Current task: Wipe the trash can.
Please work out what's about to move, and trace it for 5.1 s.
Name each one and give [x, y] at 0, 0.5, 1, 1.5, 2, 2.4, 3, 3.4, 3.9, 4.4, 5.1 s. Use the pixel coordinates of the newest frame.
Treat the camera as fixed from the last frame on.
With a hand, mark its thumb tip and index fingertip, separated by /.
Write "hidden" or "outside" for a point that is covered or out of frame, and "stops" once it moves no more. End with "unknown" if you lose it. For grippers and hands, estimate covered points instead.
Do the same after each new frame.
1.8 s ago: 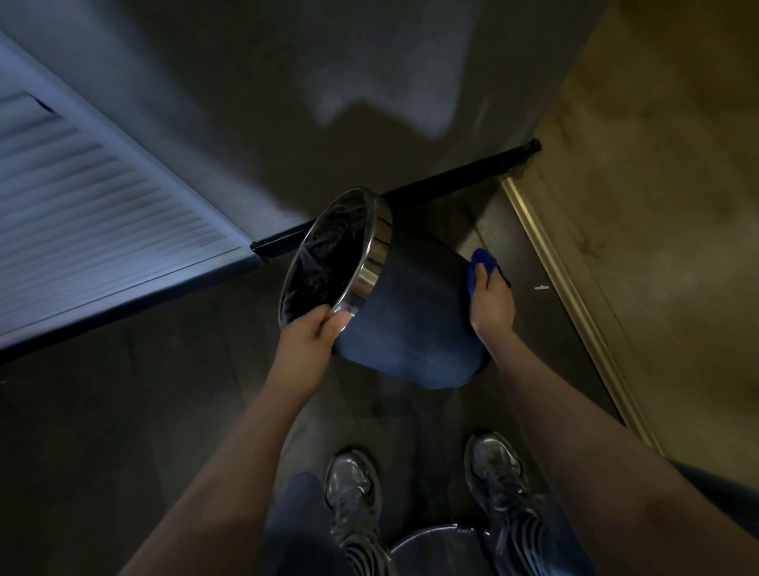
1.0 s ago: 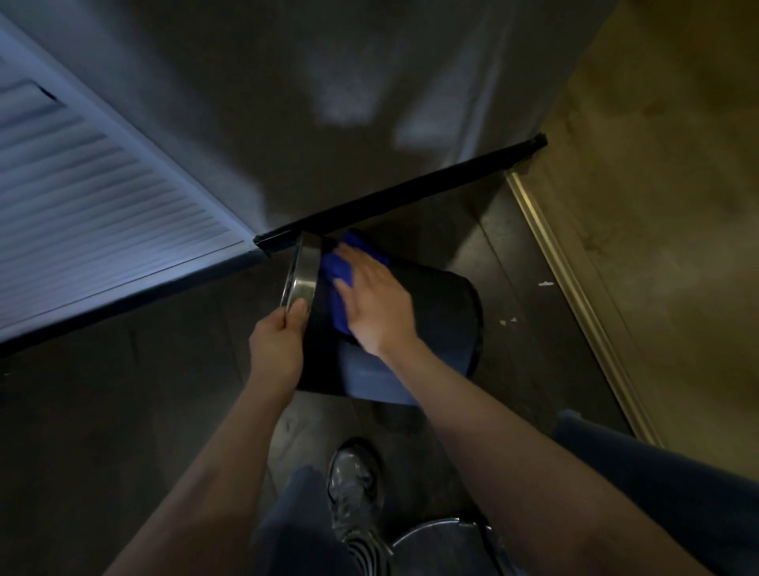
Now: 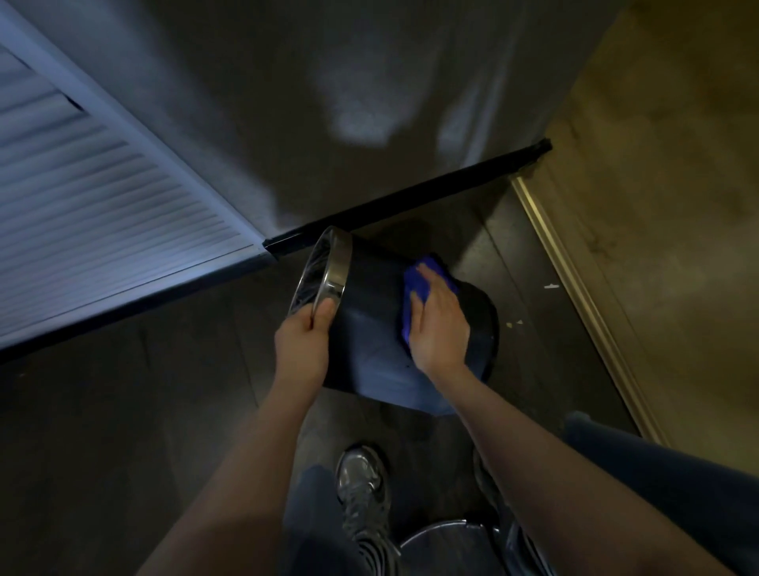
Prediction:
dark trash can with chrome rim: [391, 323] [392, 323] [391, 323] [393, 323] [386, 331] [385, 332] [397, 320] [394, 322] [388, 321] [383, 316] [370, 315]
blue rag with black trim: [421, 289] [375, 287] [471, 289] [426, 300] [373, 233] [409, 261] [393, 259] [446, 288] [426, 284] [430, 259] [376, 265]
left hand: [326, 299]/[335, 324] [326, 297]/[333, 324] [324, 287]/[336, 311] [315, 292]/[336, 316] [325, 306]/[344, 325] [311, 308]/[331, 325] [326, 285]/[343, 313] [309, 286]/[330, 309] [319, 262]/[330, 290] [324, 316]/[338, 331] [312, 284]/[319, 307]
right hand: [413, 291]/[421, 272] [355, 307]/[369, 278] [457, 282]/[468, 280] [416, 317]/[422, 285] [376, 232]/[378, 238] [410, 254]/[410, 264] [387, 259]/[395, 248] [441, 287]/[446, 268] [422, 281]/[428, 262] [433, 251]/[434, 256] [374, 273]/[371, 252]

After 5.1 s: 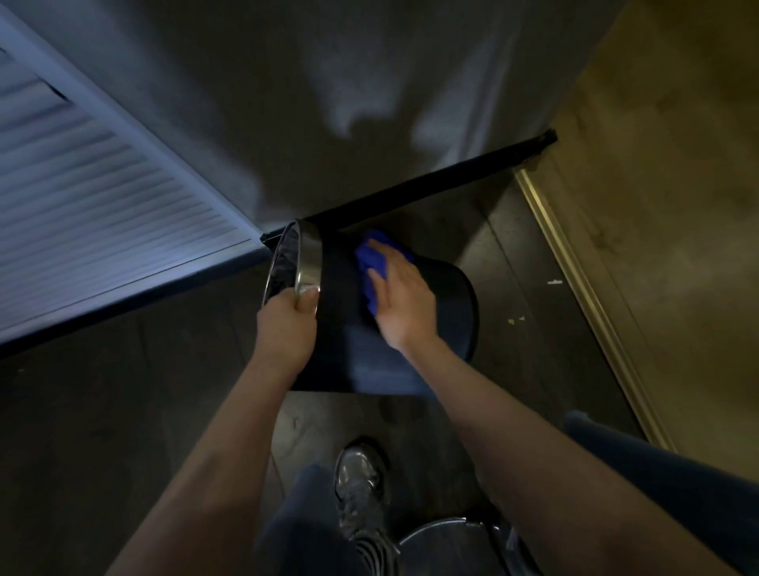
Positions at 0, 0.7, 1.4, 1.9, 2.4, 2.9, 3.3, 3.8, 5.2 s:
dark trash can with chrome rim: [368, 312] [365, 316] [364, 314] [367, 314] [366, 319] [358, 325] [365, 315] [370, 306] [371, 306]
blue rag with black trim: [375, 261] [354, 266] [341, 263] [356, 212] [465, 286] [336, 193] [378, 296] [460, 284] [345, 251]
left hand: [309, 281]/[316, 304] [302, 289]/[307, 306] [298, 290]/[308, 308] [329, 290]/[336, 295] [318, 299]/[328, 316] [319, 297]/[325, 310] [313, 289]/[321, 302] [317, 292]/[322, 297] [309, 297]/[319, 309]
right hand: [373, 269]/[369, 247] [351, 283]/[347, 255] [336, 285]/[334, 254] [359, 213]/[358, 223] [459, 287]/[459, 295] [334, 191]/[338, 204] [362, 309]/[375, 282] [454, 292]/[458, 271] [346, 267]/[344, 239]

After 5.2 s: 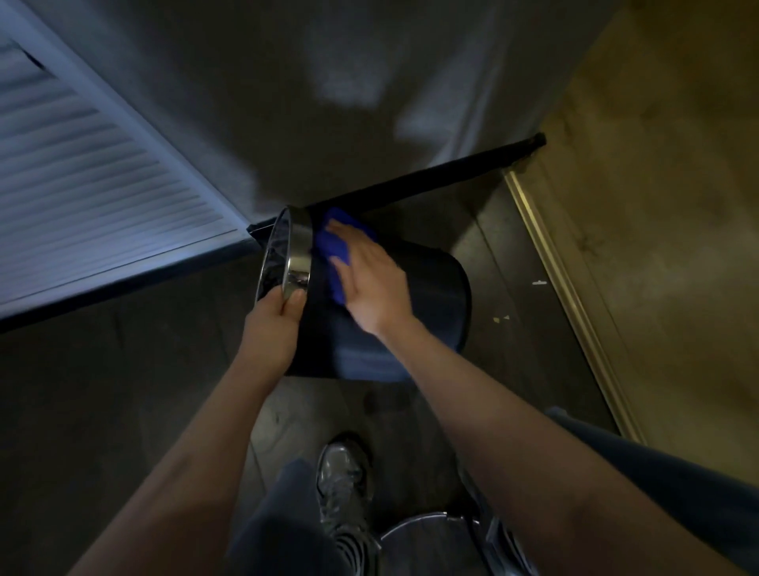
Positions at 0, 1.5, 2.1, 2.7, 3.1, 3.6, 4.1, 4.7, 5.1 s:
dark trash can with chrome rim: [362, 299] [367, 299] [369, 292] [365, 294] [350, 306] [335, 317] [341, 308] [345, 310] [342, 303]
blue rag with black trim: [337, 243] [354, 215] [444, 278] [456, 249] [427, 265] [358, 290] [342, 241] [434, 284] [332, 243]
left hand: [298, 289]/[309, 301] [328, 285]/[329, 294] [325, 266]/[329, 275] [319, 309]/[320, 325] [309, 255]/[315, 287] [254, 281]/[273, 288] [267, 276]/[285, 283] [277, 271]/[298, 281] [290, 261]/[310, 267]
right hand: [337, 259]/[336, 231] [356, 211]/[354, 212] [424, 279]/[437, 260] [447, 253]/[456, 239] [419, 267]/[418, 264] [345, 310]/[348, 279] [335, 246]/[336, 245] [430, 290]/[435, 276] [324, 251]/[329, 231]

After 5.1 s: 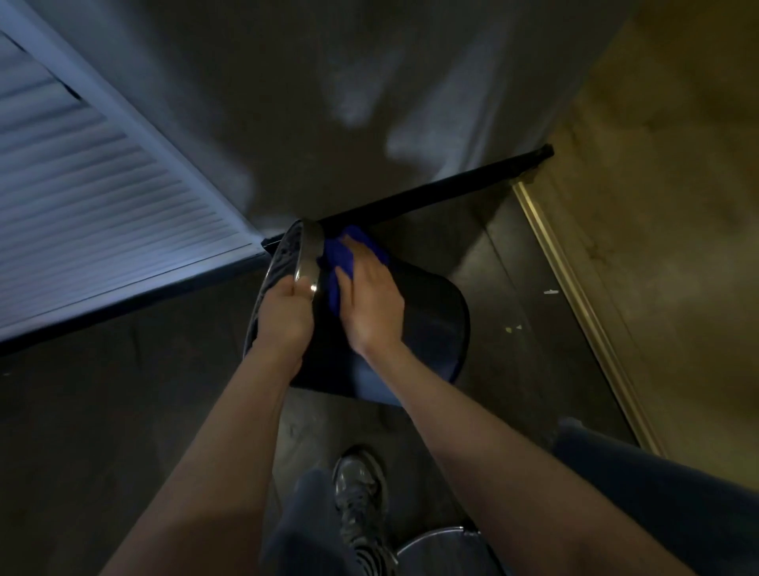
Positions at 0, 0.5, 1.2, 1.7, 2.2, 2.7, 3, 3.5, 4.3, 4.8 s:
dark trash can with chrome rim: [358, 316] [353, 319] [385, 311] [384, 309] [386, 296] [377, 305] [384, 310] stops
blue rag with black trim: [347, 257] [429, 278] [467, 273] [345, 266] [468, 261] [390, 263] [470, 273] [336, 247] [386, 246] [464, 281]
left hand: [307, 275]/[327, 281] [275, 341]/[290, 329] [345, 266]/[355, 279] [319, 276]/[329, 277] [329, 223]/[311, 235] [318, 255]/[316, 269] [326, 264]/[336, 283] [319, 276]/[331, 293] [331, 272]/[342, 297] [334, 259]/[342, 285]
right hand: [340, 265]/[344, 245] [421, 279]/[428, 267] [469, 276]/[464, 280] [337, 304]/[336, 263] [454, 261]/[460, 254] [389, 280]/[385, 249] [471, 274]/[471, 289] [336, 271]/[332, 238] [376, 255]/[384, 241] [457, 290]/[461, 268]

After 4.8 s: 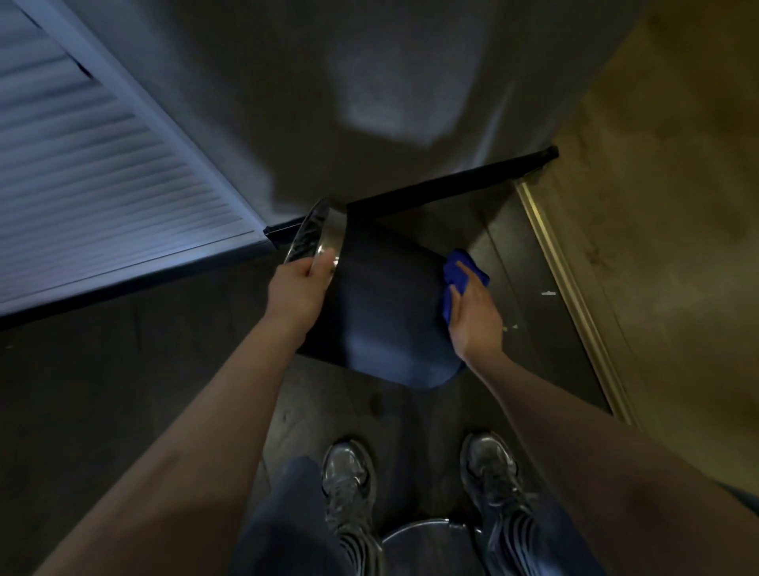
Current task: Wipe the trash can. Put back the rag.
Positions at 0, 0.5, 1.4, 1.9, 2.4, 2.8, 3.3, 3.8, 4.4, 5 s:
dark trash can with chrome rim: [379, 299] [390, 277] [331, 260] [355, 266] [382, 261] stops
blue rag with black trim: [460, 277] [490, 280] [496, 200] [503, 188] [512, 172] [487, 158] hidden hidden hidden hidden
left hand: [332, 247]/[339, 273] [323, 295]/[324, 297] [391, 244]/[382, 248] [455, 254]/[450, 261] [434, 240]/[431, 235] [372, 117]/[418, 157] unknown
right hand: [453, 285]/[458, 264] [496, 257]/[493, 268] [519, 190]/[510, 185] unknown

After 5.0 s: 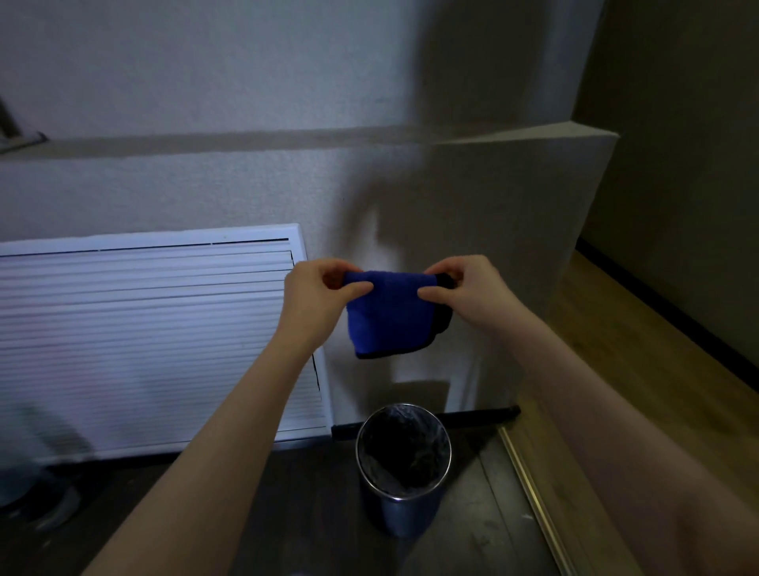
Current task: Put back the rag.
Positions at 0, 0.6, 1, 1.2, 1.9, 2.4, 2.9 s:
blue rag with black trim: [395, 312] [416, 300] [402, 302] [400, 268] [366, 99] [362, 123] [362, 123]
left hand: [369, 279]/[367, 271] [389, 297]/[395, 294] [374, 302]/[376, 283] [373, 269]/[369, 250] [334, 97]/[341, 80] [334, 128]/[344, 127] [340, 132]/[345, 140]
right hand: [416, 289]/[416, 274] [441, 250]/[426, 260] [430, 294]/[442, 259] [429, 261]/[435, 225] [390, 104]/[379, 91] [385, 128]/[379, 122] [382, 137]/[377, 133]

